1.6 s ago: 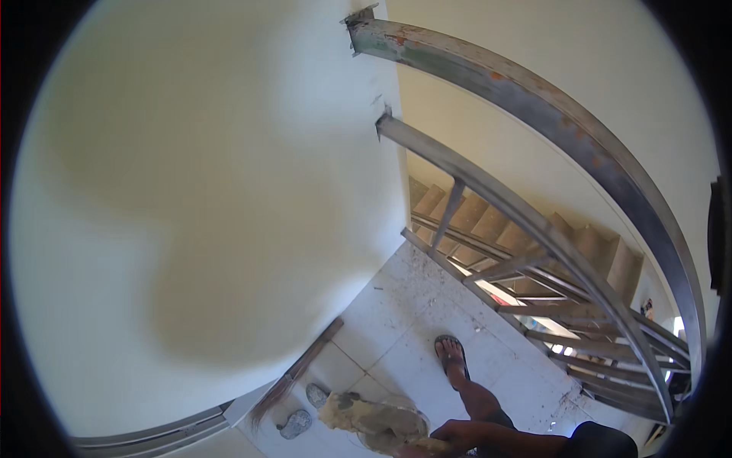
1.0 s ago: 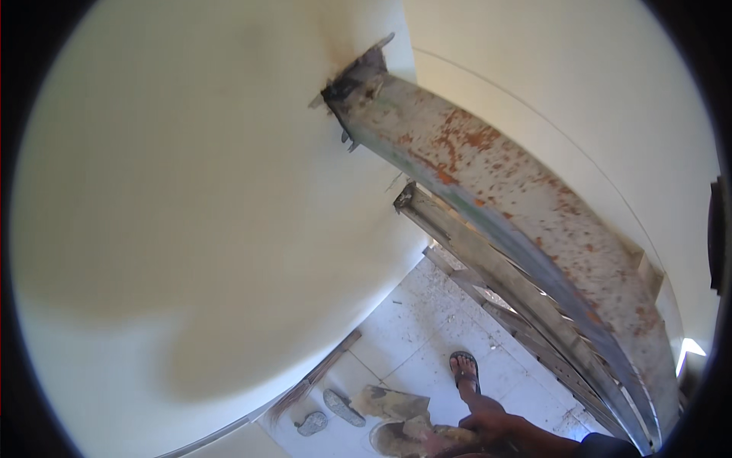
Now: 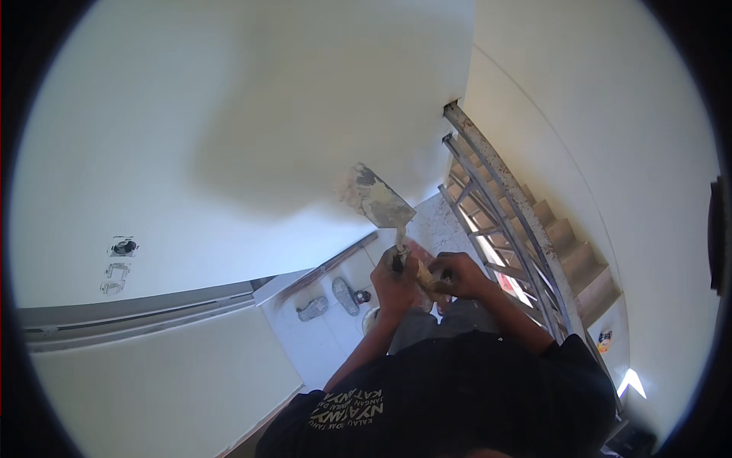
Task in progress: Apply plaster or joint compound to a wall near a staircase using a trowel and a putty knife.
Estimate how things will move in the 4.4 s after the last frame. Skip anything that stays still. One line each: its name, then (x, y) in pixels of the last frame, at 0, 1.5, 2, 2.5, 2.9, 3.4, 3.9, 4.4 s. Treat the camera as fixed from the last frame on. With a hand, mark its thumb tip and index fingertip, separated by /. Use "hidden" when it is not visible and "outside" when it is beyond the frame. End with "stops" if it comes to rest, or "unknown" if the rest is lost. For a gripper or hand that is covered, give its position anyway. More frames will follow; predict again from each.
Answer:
metal trowel with wooden handle: (381, 200) (363, 192) (375, 157) (386, 185) (352, 217) (358, 225) (346, 220) (344, 214)
red plastic putty scraper: (426, 269) (504, 169) (450, 161) (474, 139) (477, 118) (464, 105) (463, 102) (471, 111)
left hand: (414, 255)/(408, 255) (361, 249)/(347, 252) (384, 213)/(365, 222) (384, 214)/(366, 221) (371, 251)/(358, 262) (378, 261)/(367, 272) (379, 254)/(370, 265) (372, 251)/(364, 259)
right hand: (434, 290)/(437, 275) (502, 209)/(512, 180) (476, 182)/(484, 158) (492, 166)/(500, 146) (504, 118)/(500, 113) (487, 94)/(483, 93) (489, 100)/(483, 93) (493, 103)/(495, 101)

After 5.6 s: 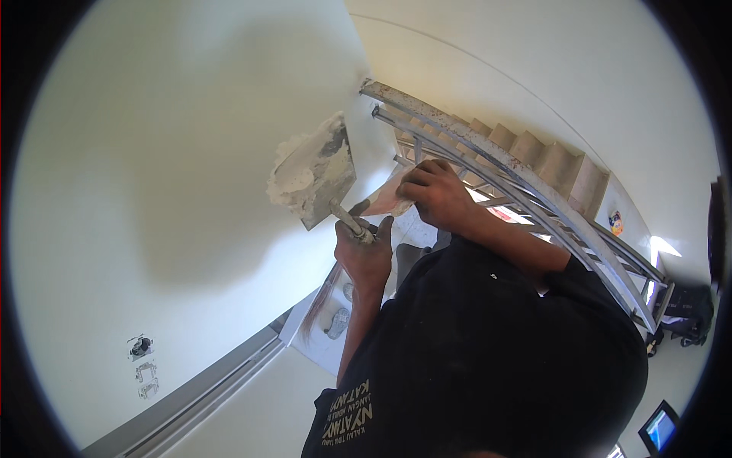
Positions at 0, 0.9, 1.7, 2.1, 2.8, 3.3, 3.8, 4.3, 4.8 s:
metal trowel with wooden handle: (316, 174) (316, 182) (342, 209) (340, 288) (350, 251) (360, 215) (354, 220) (332, 220) (337, 219)
red plastic putty scraper: (389, 197) (409, 157) (407, 202) (396, 128) (353, 193) (386, 146) (381, 184) (417, 163) (409, 172)
left hand: (388, 223)/(363, 221) (373, 231)/(359, 232) (363, 257)/(365, 273) (331, 263)/(338, 262) (340, 261)/(343, 256) (342, 258)/(341, 268) (354, 258)/(358, 275) (349, 269)/(360, 278) (349, 273)/(361, 281)
right hand: (421, 199)/(404, 194) (418, 162)/(415, 157) (442, 195)/(413, 173) (426, 142)/(420, 122) (373, 179)/(363, 171) (413, 144)/(400, 133) (410, 191)/(394, 177) (430, 171)/(426, 163) (428, 187)/(422, 176)

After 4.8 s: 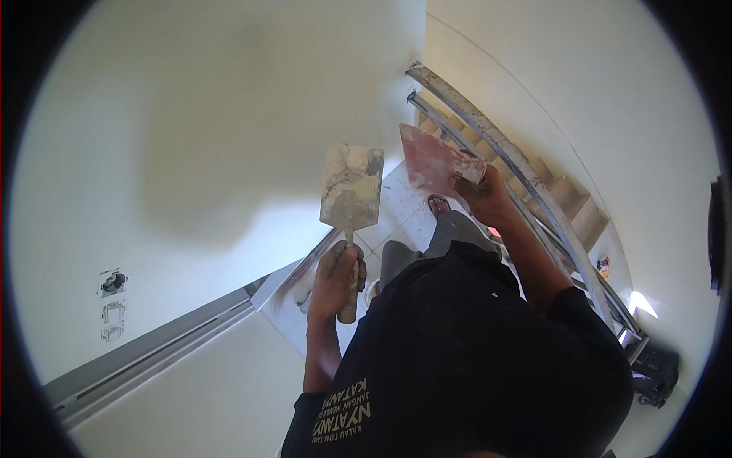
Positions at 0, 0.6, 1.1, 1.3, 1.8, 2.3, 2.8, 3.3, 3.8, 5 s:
metal trowel with wooden handle: (351, 190) (367, 218) (358, 212) (343, 195) (342, 205) (335, 197) (347, 215) (329, 216) (328, 212) (333, 209)
red plastic putty scraper: (437, 161) (442, 163) (433, 181) (431, 174) (397, 184) (424, 176) (408, 116) (390, 97) (395, 99) (397, 97)
left hand: (352, 247)/(361, 258) (343, 274)/(348, 287) (339, 279)/(345, 289) (339, 261)/(346, 272) (340, 261)/(346, 276) (332, 251)/(336, 264) (325, 263)/(324, 277) (303, 251)/(299, 267) (301, 247)/(299, 263) (306, 248)/(303, 262)
right hand: (451, 180)/(448, 169) (467, 187)/(459, 164) (449, 193)/(438, 176) (456, 190)/(442, 169) (424, 210)/(396, 202) (439, 189)/(434, 176) (397, 143)/(407, 117) (369, 113)/(386, 94) (377, 117)/(391, 91) (399, 127)/(404, 98)

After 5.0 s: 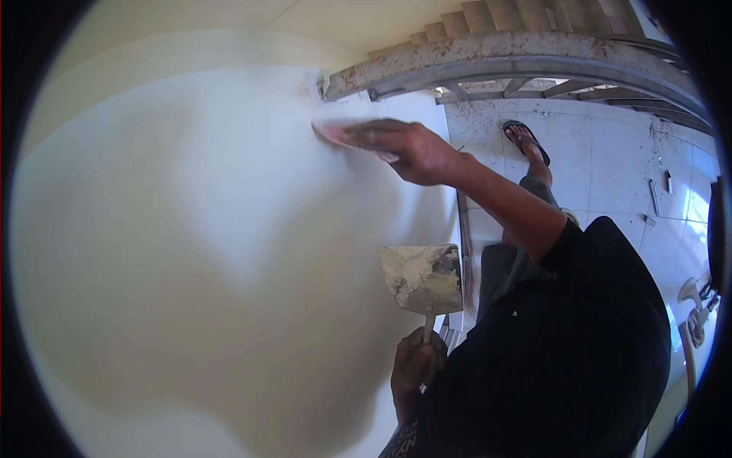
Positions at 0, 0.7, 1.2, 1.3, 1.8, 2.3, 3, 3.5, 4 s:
metal trowel with wooden handle: (423, 281) (420, 281) (422, 259) (436, 263) (447, 278) (399, 267) (416, 254) (411, 256) (400, 259)
red plastic putty scraper: (347, 136) (345, 125) (458, 145) (476, 150) (462, 252) (396, 64) (354, 77) (340, 71) (412, 1)
left hand: (426, 344)/(438, 346) (426, 347)/(437, 346) (424, 335)/(436, 335) (425, 340)/(437, 339) (437, 355)/(451, 352) (452, 352)/(476, 334) (464, 330)/(488, 320) (456, 329)/(479, 318) (472, 330)/(492, 315)
right hand: (389, 151)/(350, 133) (365, 153)/(341, 128) (492, 157)/(472, 132) (514, 155)/(495, 131) (545, 296)/(509, 265) (387, 29)/(383, 27) (350, 46)/(359, 40) (335, 33)/(336, 31) outside

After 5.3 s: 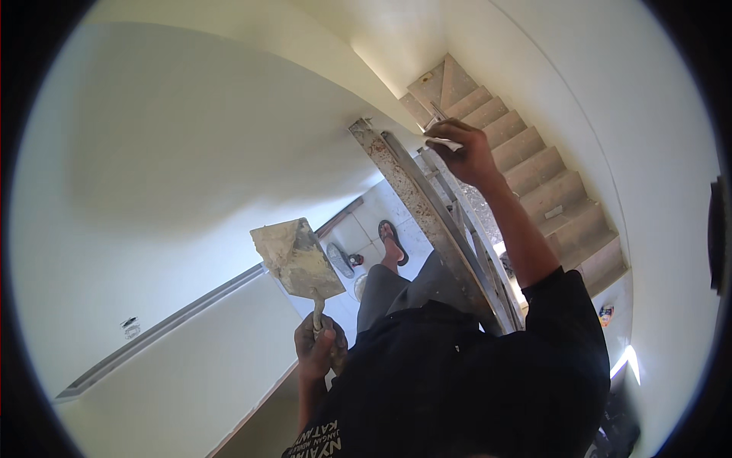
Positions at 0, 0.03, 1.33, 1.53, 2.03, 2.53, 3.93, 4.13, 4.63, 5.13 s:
metal trowel with wooden handle: (297, 261) (298, 262) (364, 217) (363, 217) (330, 244) (333, 244) (330, 240) (332, 240) (340, 232) (339, 230)
red plastic putty scraper: (417, 137) (406, 136) (430, 163) (432, 157) (408, 107) (395, 102) (428, 122) (405, 147) (407, 136) (405, 119)
left hand: (329, 329)/(329, 331) (330, 329)/(330, 331) (371, 288)/(362, 289) (367, 288)/(360, 293) (346, 301)/(347, 309) (345, 296)/(347, 306) (342, 293)/(344, 303) (342, 294)/(345, 304) (348, 289)/(351, 296) unknown
right hand: (433, 143)/(430, 135) (430, 142)/(427, 135) (458, 184)/(456, 165) (465, 173)/(464, 156) (423, 107)/(420, 97) (408, 101)/(407, 96) (446, 132)/(445, 121) (441, 152)/(431, 143) (430, 163)/(416, 148) (442, 136)/(423, 123)

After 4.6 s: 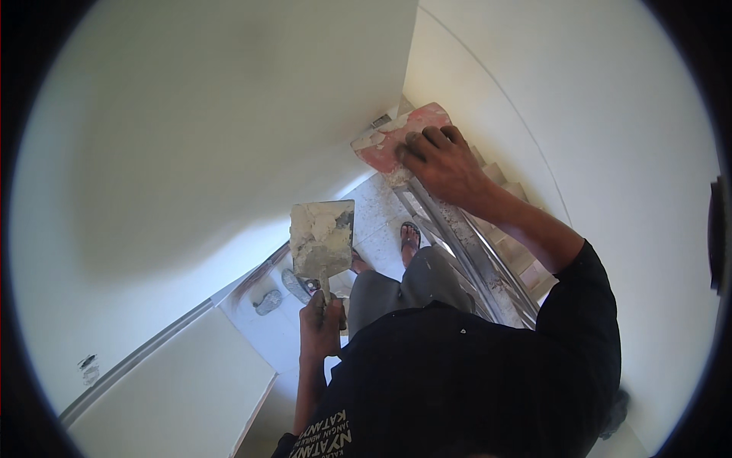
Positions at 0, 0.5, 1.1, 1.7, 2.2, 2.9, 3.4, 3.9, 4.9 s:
metal trowel with wooden handle: (321, 240) (321, 239) (320, 238) (329, 232) (328, 242) (277, 264) (278, 261) (279, 253) (280, 269)
red plastic putty scraper: (397, 140) (400, 123) (403, 125) (471, 141) (408, 243) (372, 115) (356, 112) (459, 96) (358, 228)
right hand: (418, 165)/(406, 151) (432, 139)/(418, 127) (423, 144)/(413, 131) (497, 145)/(492, 119) (422, 216)/(410, 194) (389, 114)/(385, 98) (377, 110)/(377, 96) (477, 101)/(480, 85) (379, 242)/(371, 217)

